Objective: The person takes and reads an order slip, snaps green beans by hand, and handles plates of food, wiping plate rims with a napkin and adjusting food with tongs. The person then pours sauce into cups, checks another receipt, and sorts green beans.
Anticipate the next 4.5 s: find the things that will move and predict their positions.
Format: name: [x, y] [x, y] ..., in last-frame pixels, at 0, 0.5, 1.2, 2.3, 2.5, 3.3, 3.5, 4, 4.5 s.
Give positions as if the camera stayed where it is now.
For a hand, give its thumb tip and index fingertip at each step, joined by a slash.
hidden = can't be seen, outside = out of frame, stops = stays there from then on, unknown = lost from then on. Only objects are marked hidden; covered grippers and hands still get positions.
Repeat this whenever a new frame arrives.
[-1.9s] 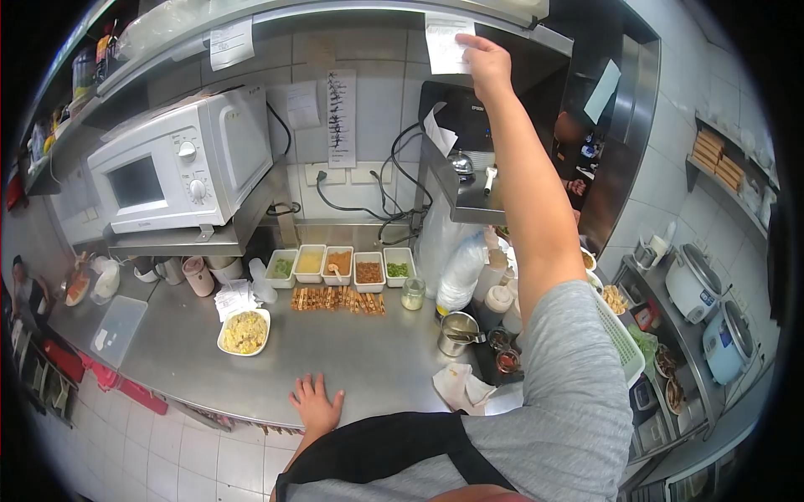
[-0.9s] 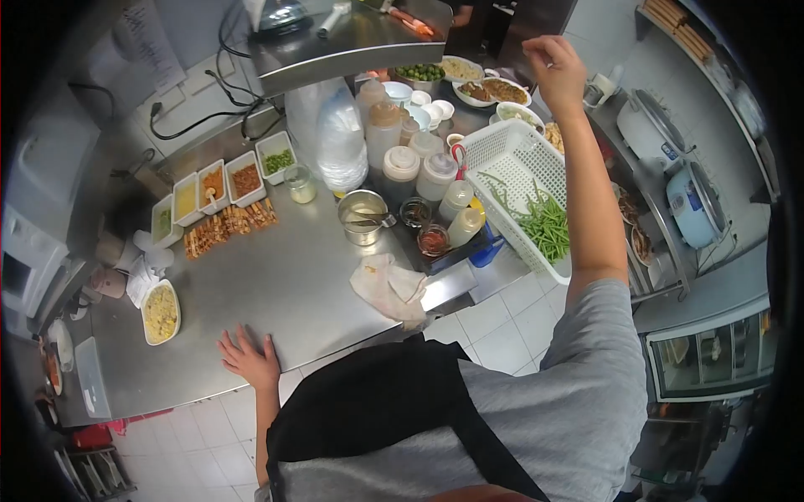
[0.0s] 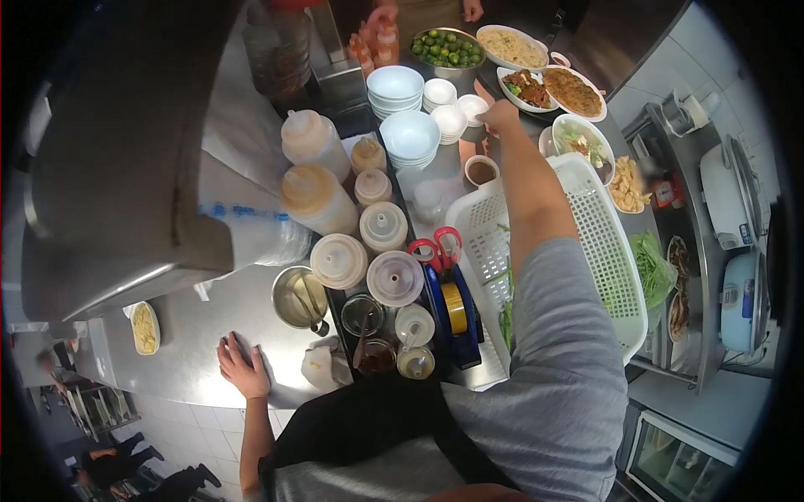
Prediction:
small white sauce cup: [472, 109] [509, 132] [516, 142] stops
large squeeze bottle of brown sauce: [318, 201] [318, 201] [318, 201] [426, 109] [600, 49] [585, 141] [586, 138] [591, 138] [585, 150]
left hand: [254, 351]/[229, 335] [253, 347]/[230, 333] [254, 348]/[229, 333] [243, 385]/[217, 373] [245, 381]/[219, 370] unknown
right hand: [484, 113]/[492, 118] [515, 119]/[508, 115] [478, 182]/[485, 164] [337, 246]/[526, 32] [600, 75]/[649, 25] [562, 174]/[548, 145] [564, 169]/[546, 139] [562, 156]/[557, 141] [561, 174]/[569, 140]

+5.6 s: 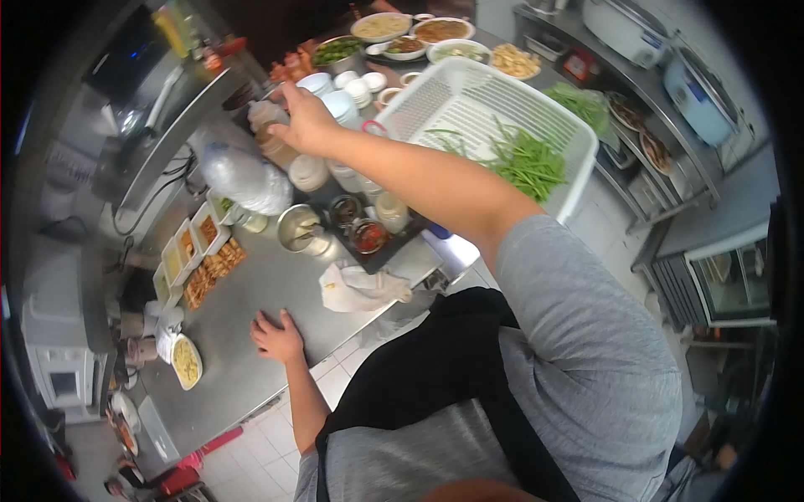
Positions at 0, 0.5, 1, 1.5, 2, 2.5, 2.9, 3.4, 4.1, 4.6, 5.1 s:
left hand: [282, 314]/[256, 314] [474, 319]/[473, 323] [650, 139]/[649, 130] [596, 106]/[582, 96] [627, 108]/[617, 92] [624, 99]/[618, 92] [604, 108]/[595, 105] [598, 113]/[588, 98] [611, 111]/[601, 101] [607, 121]/[595, 112] [606, 115]/[592, 107]
right hand: [274, 130]/[281, 100] [626, 292]/[623, 285] [659, 269]/[657, 260] [674, 177]/[670, 168] [615, 93]/[610, 87] [602, 58]/[597, 56] [596, 86]/[594, 87] [588, 92]/[586, 94] [592, 111]/[584, 110] [595, 116]/[587, 116] [597, 106]/[592, 105]

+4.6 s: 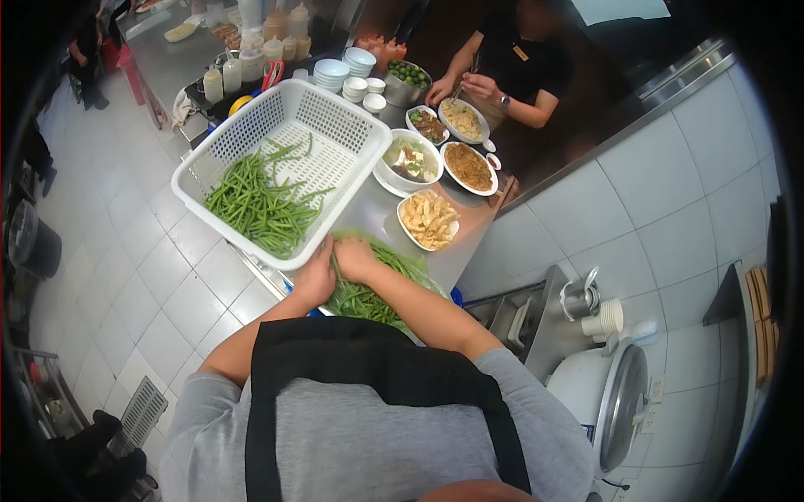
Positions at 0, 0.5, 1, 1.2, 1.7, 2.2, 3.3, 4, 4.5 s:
handful of green beans: hidden hidden hidden [409, 244] [395, 262] [379, 276] [361, 318] [372, 284] [371, 275]
left hand: [328, 267]/[330, 235] [340, 267]/[338, 229] [361, 278]/[363, 235] [372, 271]/[374, 227] [399, 269]/[397, 271] [378, 283]/[381, 294] [353, 319]/[346, 313] [372, 286]/[377, 295] [371, 281]/[374, 284]
right hand: [342, 259]/[340, 250] [357, 257]/[358, 252] [392, 255]/[395, 249] [414, 237]/[416, 234] [402, 248]/[404, 243] [412, 272]/[412, 255] [379, 322]/[379, 316] [398, 283]/[396, 275] [391, 286]/[392, 276]

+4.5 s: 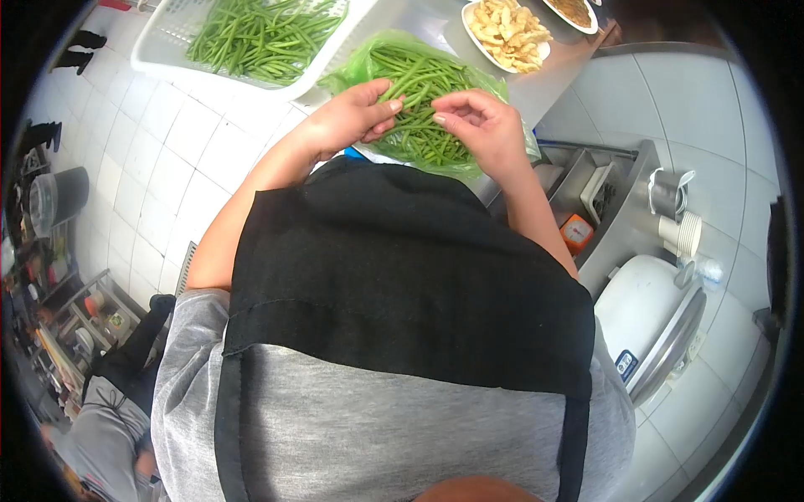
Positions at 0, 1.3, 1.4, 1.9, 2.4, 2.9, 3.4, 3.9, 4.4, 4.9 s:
handful of green beans: [404, 90] [427, 116] [423, 111] [421, 105] [386, 117] [400, 122] [420, 136] [388, 43] [336, 18] [363, 46]
left hand: [404, 100]/[412, 104] [404, 123]/[399, 120] [405, 119]/[395, 118] [394, 122]/[383, 121] [370, 139]/[356, 133] [379, 134]/[361, 124] [398, 145]/[383, 135] [396, 58]/[411, 52] [343, 9]/[362, 4] [368, 41]/[386, 44]
right hand: [441, 110]/[443, 93] [453, 124]/[457, 112] [450, 124]/[454, 113] [458, 96]/[452, 98] [414, 123]/[413, 105] [424, 131]/[428, 123] [449, 142]/[451, 149] [452, 107]/[456, 102] [412, 79]/[413, 67] [440, 72]/[436, 73]

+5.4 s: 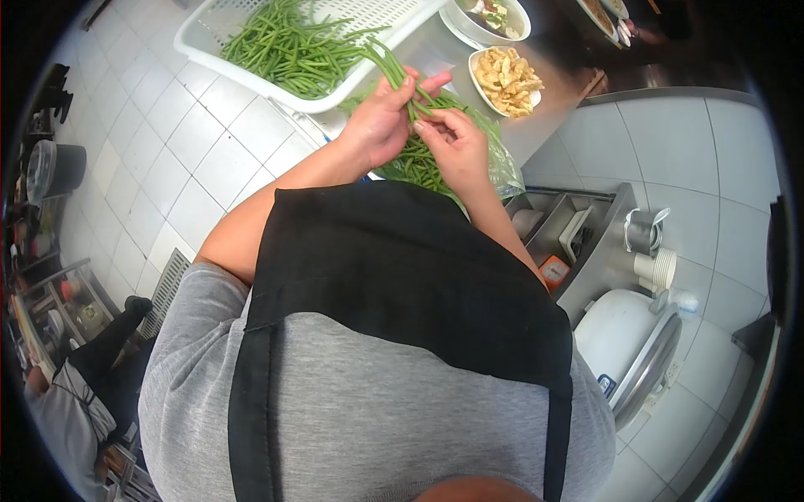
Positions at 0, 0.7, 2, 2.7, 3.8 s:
left hand: [411, 74]/[417, 76] [412, 83]/[418, 84] [415, 88]/[423, 87] [324, 18]/outside [367, 65]/[370, 55]
right hand: [420, 125]/[421, 116] [444, 133]/[447, 124] [426, 128]/[430, 124] [544, 113]/[547, 106] [486, 78]/[478, 71]

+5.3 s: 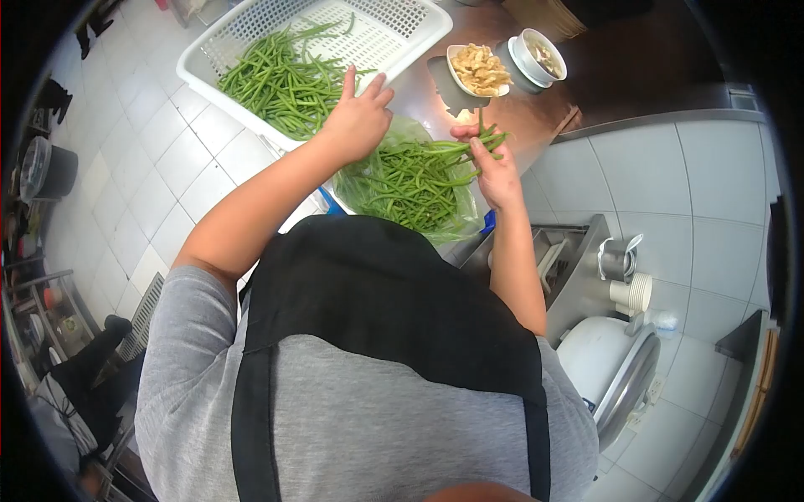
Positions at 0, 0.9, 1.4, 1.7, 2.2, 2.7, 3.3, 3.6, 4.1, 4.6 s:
handful of green beans: [460, 149] [455, 174] [438, 184] [444, 176] [432, 159] [430, 157] [392, 133] [397, 138] [414, 142] [413, 151]
left hand: [373, 125]/[379, 115] [449, 194]/[454, 191] [443, 185]/[456, 188] [450, 186]/[461, 187] [437, 174]/[438, 175] [429, 174]/[428, 170] [394, 149]/[390, 139] [395, 153]/[389, 141] [409, 156]/[403, 144] [404, 161]/[401, 148]
right hand: [470, 140]/[466, 131] [504, 132]/[488, 117] [467, 150]/[438, 140] [483, 143]/[465, 128] [458, 171]/[460, 167] [462, 180]/[463, 175] [464, 178]/[467, 168] [456, 167]/[459, 156] [461, 159]/[464, 155] [465, 163]/[466, 156]

